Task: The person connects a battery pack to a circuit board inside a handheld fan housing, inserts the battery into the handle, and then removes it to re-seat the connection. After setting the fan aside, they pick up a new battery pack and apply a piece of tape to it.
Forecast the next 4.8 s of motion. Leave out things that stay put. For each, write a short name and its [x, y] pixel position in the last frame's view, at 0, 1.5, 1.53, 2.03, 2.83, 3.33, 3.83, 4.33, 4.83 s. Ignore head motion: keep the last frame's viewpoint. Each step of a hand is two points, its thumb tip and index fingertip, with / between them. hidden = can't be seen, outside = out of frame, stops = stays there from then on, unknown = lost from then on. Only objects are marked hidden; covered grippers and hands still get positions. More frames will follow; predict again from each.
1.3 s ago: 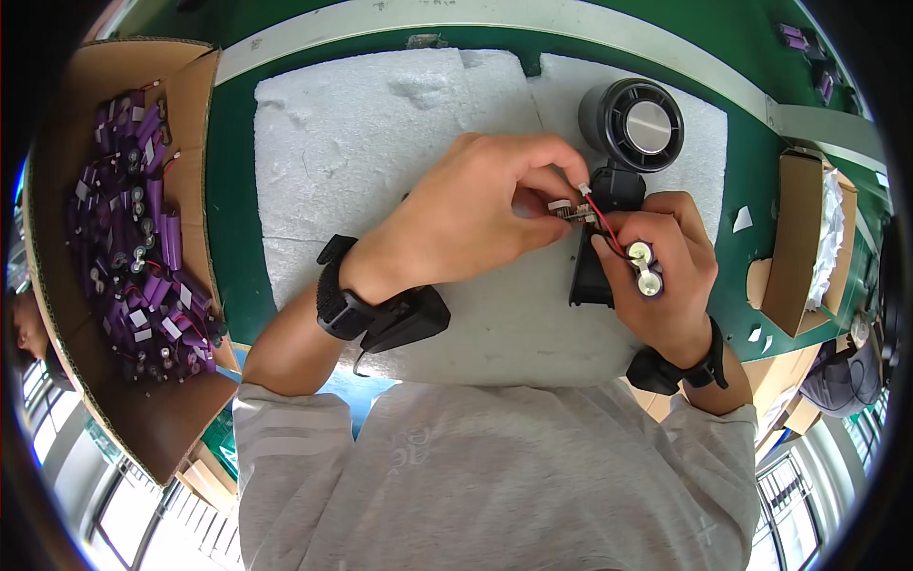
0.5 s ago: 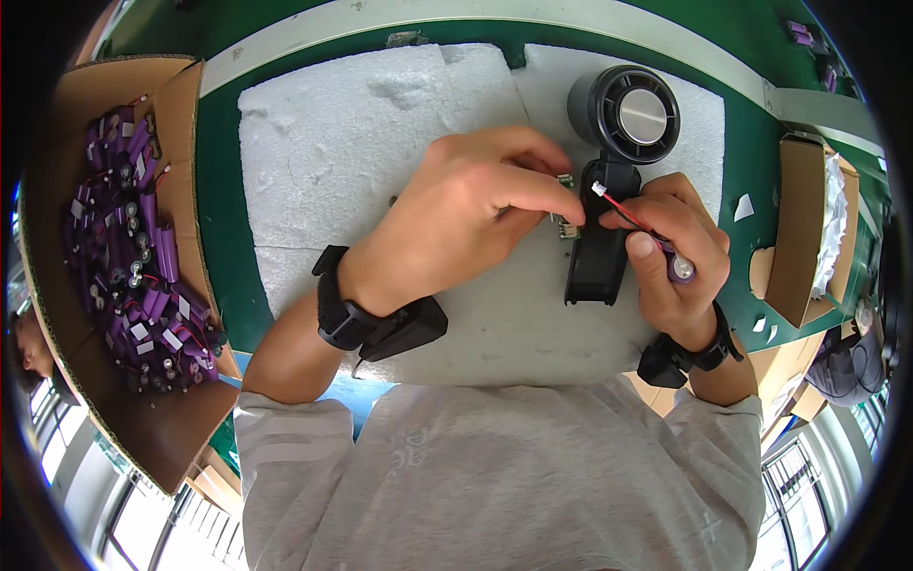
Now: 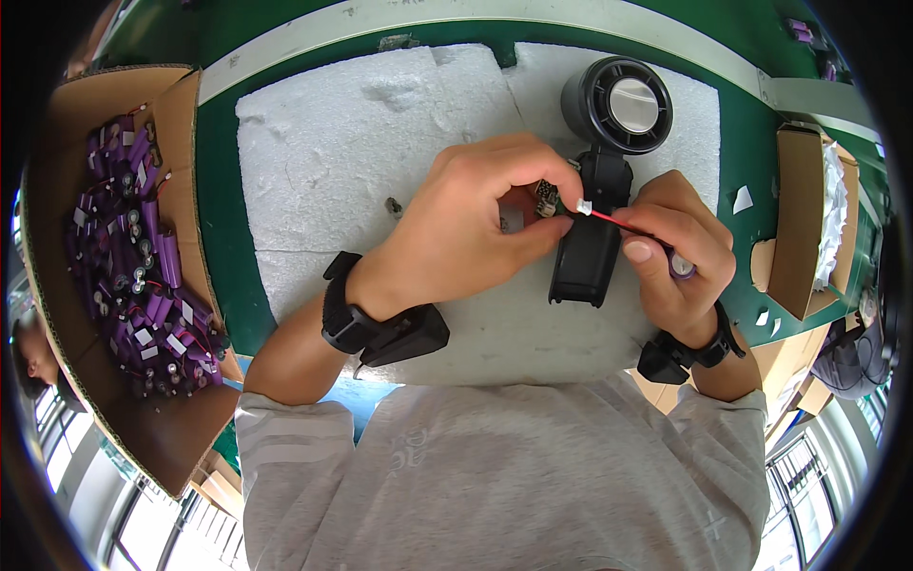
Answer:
purple battery pack with red lead: [678, 263] [647, 250] [646, 252] [646, 245] [651, 244] [659, 237] [649, 236] stops
small green circuit board: [546, 198] [555, 180] [555, 183] [558, 199] [574, 190] [581, 193] [601, 199] stops
left hand: [549, 226]/[567, 202] [562, 225]/[580, 202] [561, 225]/[579, 203] [548, 231]/[591, 184] [546, 226]/[577, 186] [547, 213]/[589, 185] [555, 207]/[602, 180] [557, 205]/[595, 181] [561, 210]/[593, 193]
right hand: [609, 238]/[621, 221] [597, 222]/[600, 211] [596, 224]/[600, 212] [594, 227]/[595, 213] [594, 226]/[604, 215] [609, 222]/[615, 200] [601, 209]/[629, 173] [597, 216]/[613, 170] [601, 217]/[607, 170]

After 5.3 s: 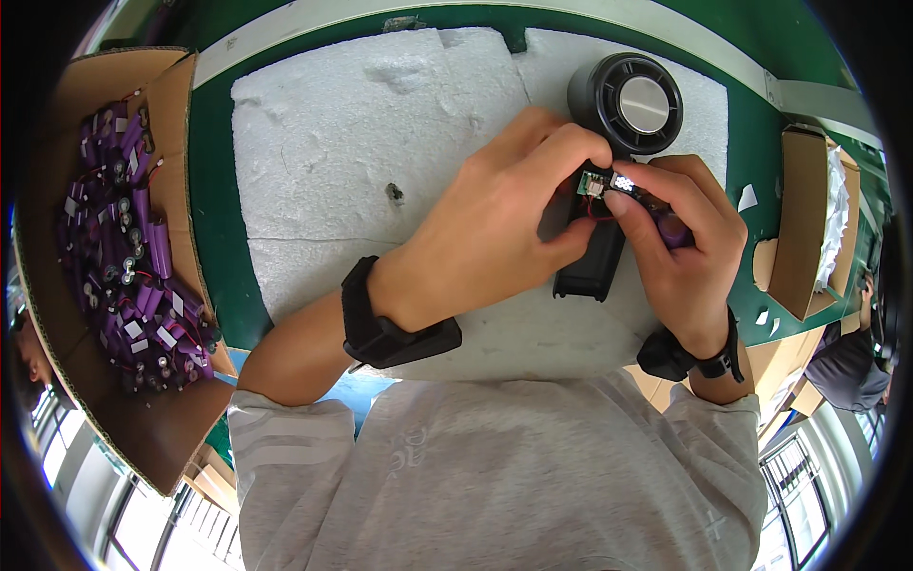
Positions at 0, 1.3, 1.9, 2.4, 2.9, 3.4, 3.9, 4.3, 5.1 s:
black handheld fan housing: [616, 160] [619, 160] [619, 160] [617, 161] [612, 165] [577, 126] stops
purple battery pack with red lead: [672, 228] [670, 231] [674, 236] [665, 235] [671, 223] [652, 222] [646, 194] [631, 184] [631, 175]
small green circuit board: [606, 184] [609, 189] [600, 193] [598, 189] [609, 201] [584, 160] [578, 158] [573, 165] [572, 151]
small white tape backing paper: hidden hidden hidden hidden hidden [661, 233] [658, 202] [648, 197] hidden
left hand: [575, 214]/[606, 165] [577, 204]/[612, 167] [567, 209]/[612, 171] [571, 208]/[607, 163] [575, 197]/[618, 192] [544, 169]/[593, 149] [538, 175]/[587, 143] [546, 176]/[583, 151] [547, 172]/[583, 146]
right hand: [614, 199]/[621, 169] [616, 202]/[628, 179] [616, 210]/[621, 184] [615, 204]/[621, 178] [621, 202]/[639, 179] [646, 242]/[630, 169] [664, 197]/[678, 175] [649, 220]/[660, 209] [651, 211]/[665, 213]

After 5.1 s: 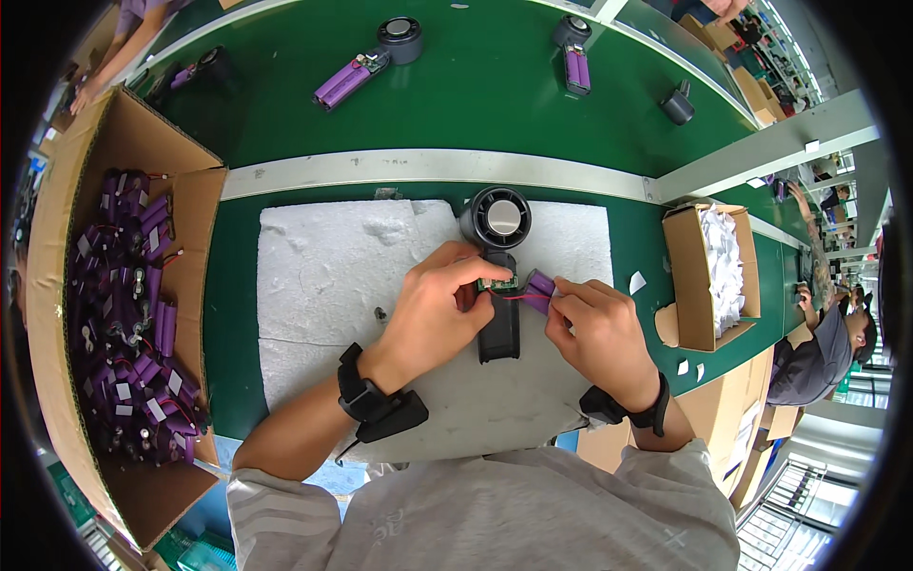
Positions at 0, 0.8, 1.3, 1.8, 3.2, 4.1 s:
purple battery pack with red lead: [541, 291] [547, 291] [552, 294] [549, 297] [557, 363] [514, 357]
right hand: [559, 313]/[569, 311] [559, 316]/[563, 310] [566, 308]/[573, 307] [571, 307]/[572, 300] [567, 379]/[521, 290] [526, 386]/[510, 316]

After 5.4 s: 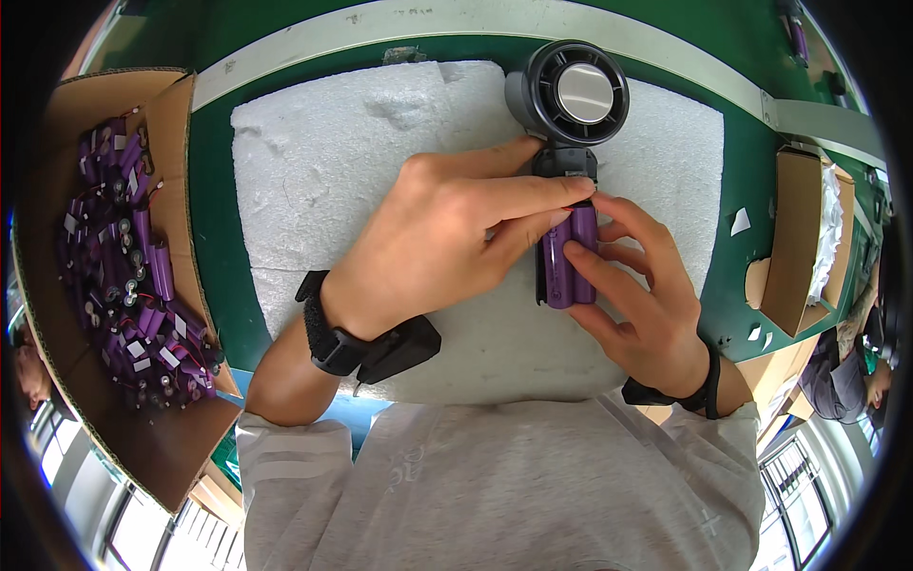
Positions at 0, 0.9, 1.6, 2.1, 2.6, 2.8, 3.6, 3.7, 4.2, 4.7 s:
black handheld fan housing: [566, 164] [570, 166] [600, 2] hidden hidden hidden hidden hidden hidden hidden
purple battery pack with red lead: [569, 256] [569, 265] [601, 72] outside stops
purple battery pack with red lead: hidden hidden hidden hidden hidden [155, 131] [629, 139] [674, 202] [643, 197] [590, 133]
left hand: [539, 212]/[582, 181] [548, 239]/[579, 175] [556, 173]/[564, 94] [306, 49]/[287, 16] [167, 136]/[152, 121] [171, 138]/[158, 121] [565, 254]/[620, 177] [621, 259]/[691, 208] [614, 220]/[659, 148] [600, 170]/[592, 94]
right hand: [580, 305]/[574, 254] [568, 287]/[567, 214] [605, 137]/[628, 60] [586, 201]/[586, 190] [568, 200]/[566, 191] [568, 198]/[566, 192] [639, 194]/[610, 139] [661, 175]/[643, 110] [611, 209]/[657, 131] [616, 208]/[616, 201]

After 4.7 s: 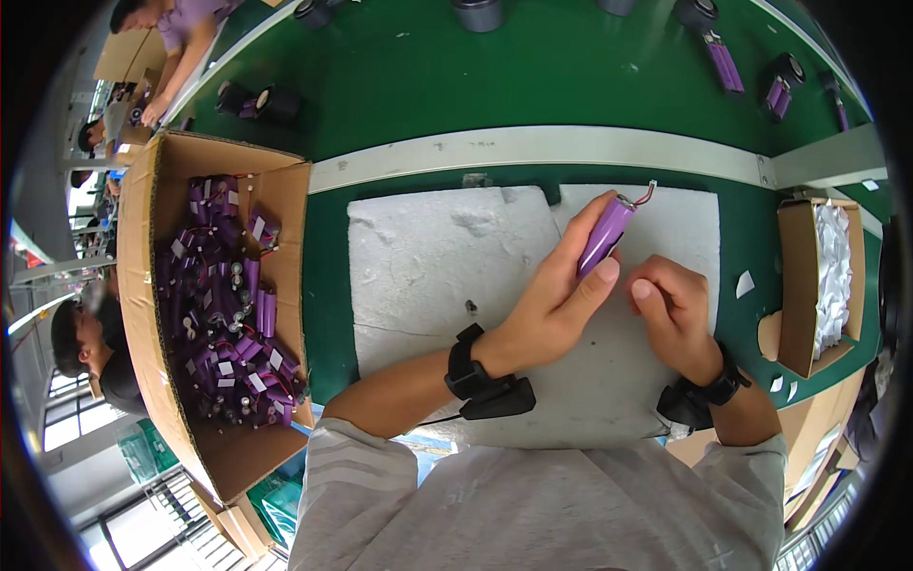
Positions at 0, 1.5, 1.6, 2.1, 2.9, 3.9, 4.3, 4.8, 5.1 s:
purple battery pack with red lead: [605, 237] [647, 270] [647, 270] [643, 265] [642, 266] [626, 272] [619, 267] [588, 238] [612, 252]
left hand: [610, 263]/[608, 205] [633, 293]/[656, 241] stops
right hand: [631, 290]/[631, 285] [630, 301]/[632, 307] [630, 300]/[632, 306] [635, 292]/[631, 300] [633, 295]/[630, 299] [635, 296]/[623, 289] [640, 299]/[635, 297] [742, 200]/[734, 178] [616, 283]/[615, 232]

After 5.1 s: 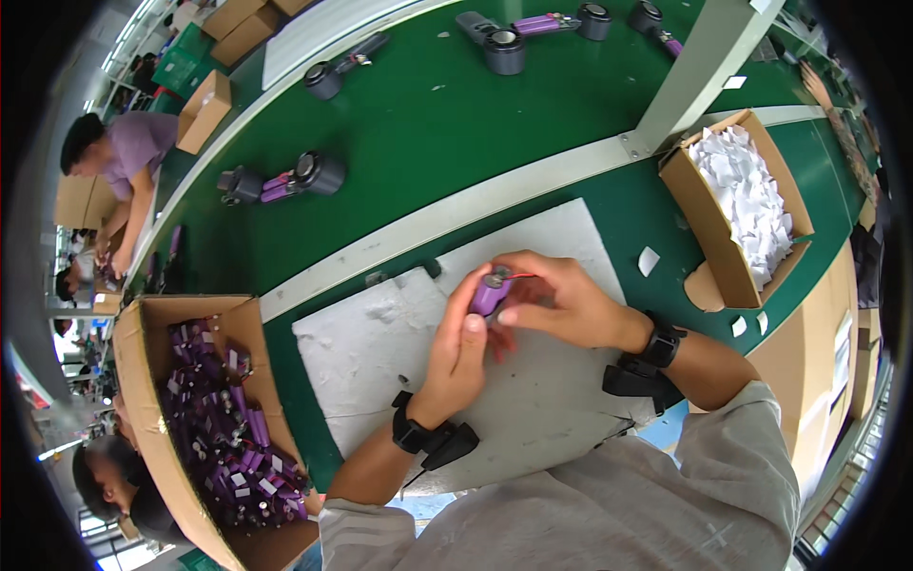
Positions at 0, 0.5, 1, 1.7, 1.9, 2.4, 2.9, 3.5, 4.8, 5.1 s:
purple battery pack with red lead: [489, 294] [513, 268] [519, 265] [523, 256] [523, 269] [535, 319] [527, 332] [525, 336] [541, 324] [541, 329]
black handheld fan housing: [342, 66] [342, 66] [366, 53] [487, 333] [480, 322] [485, 305] [485, 313] stops
small green circuit board: hidden hidden hidden [461, 350] [468, 339] [474, 329] [482, 331] [484, 339] stops
left hand: [476, 316]/[478, 262] [396, 94]/[389, 71] [365, 69]/[351, 54] [463, 320]/[503, 255] [466, 305]/[440, 250] [492, 343]/[479, 320] [493, 349]/[486, 321] [483, 351]/[488, 330] [487, 355]/[486, 348] [491, 352]/[492, 342]
right hand: [503, 318]/[488, 276] [517, 258]/[505, 246] [517, 243]/[499, 241] [490, 297]/[501, 266] [503, 305]/[510, 264] [513, 314]/[511, 289] [511, 333]/[498, 315] [514, 335]/[498, 323] [517, 352]/[511, 303] [514, 342]/[508, 309]

